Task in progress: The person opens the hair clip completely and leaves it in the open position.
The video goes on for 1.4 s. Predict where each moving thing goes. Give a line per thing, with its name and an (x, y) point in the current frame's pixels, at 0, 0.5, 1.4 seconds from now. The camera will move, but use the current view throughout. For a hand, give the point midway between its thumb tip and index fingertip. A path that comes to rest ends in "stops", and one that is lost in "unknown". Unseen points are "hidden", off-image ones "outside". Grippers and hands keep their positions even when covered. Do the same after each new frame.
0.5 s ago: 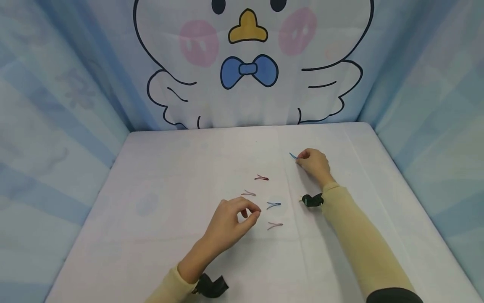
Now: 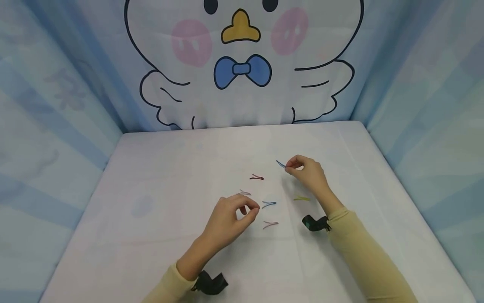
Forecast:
light blue hair clip: (281, 164) (271, 187) (276, 210)
left hand: (259, 209) (264, 195) (268, 208)
right hand: (288, 168) (280, 190) (287, 213)

